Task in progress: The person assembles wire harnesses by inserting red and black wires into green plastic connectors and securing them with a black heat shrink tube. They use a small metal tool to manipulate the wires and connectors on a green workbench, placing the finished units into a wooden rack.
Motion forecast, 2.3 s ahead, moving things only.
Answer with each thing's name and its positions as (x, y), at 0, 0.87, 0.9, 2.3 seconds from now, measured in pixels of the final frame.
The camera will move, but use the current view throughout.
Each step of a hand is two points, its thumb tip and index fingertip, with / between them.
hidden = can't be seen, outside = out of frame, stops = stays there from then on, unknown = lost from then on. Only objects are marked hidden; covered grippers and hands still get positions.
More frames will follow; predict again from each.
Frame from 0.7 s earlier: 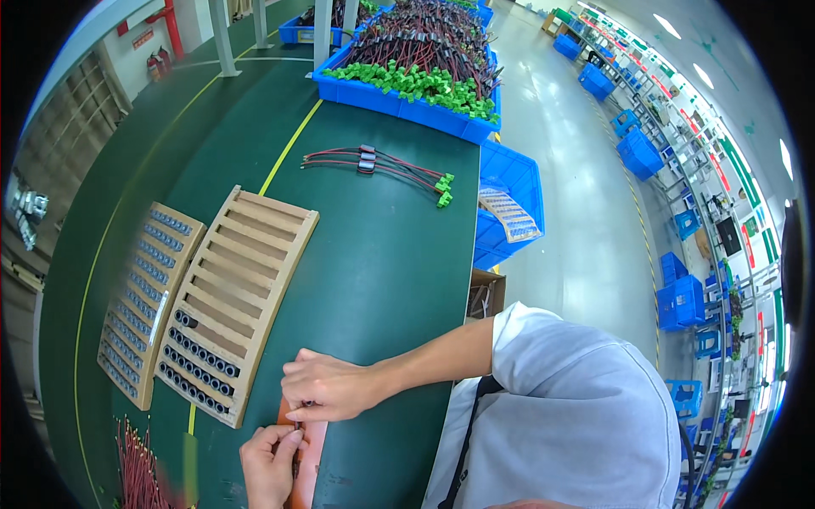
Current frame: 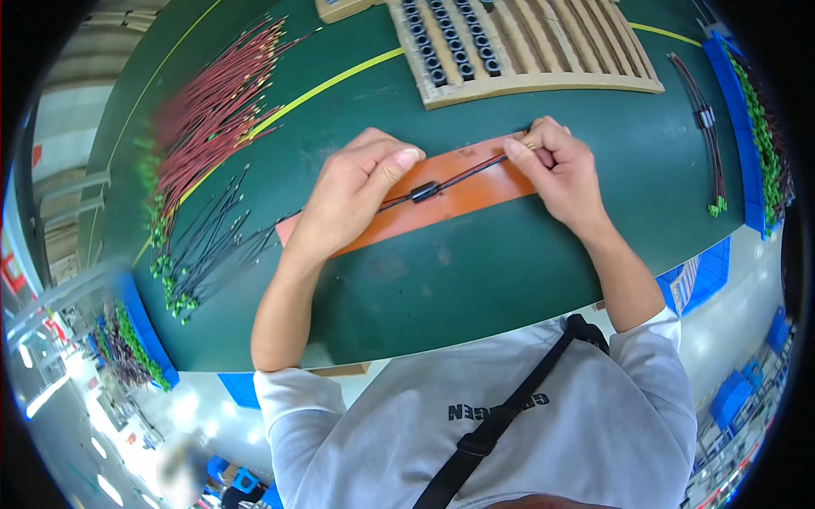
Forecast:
red and black wire pair with green connectors: (407, 197) (436, 187) (434, 188) (436, 201)
left hand: (420, 158)/(424, 155) (423, 201)/(434, 180) (423, 202)/(433, 180) (425, 211)/(435, 193)

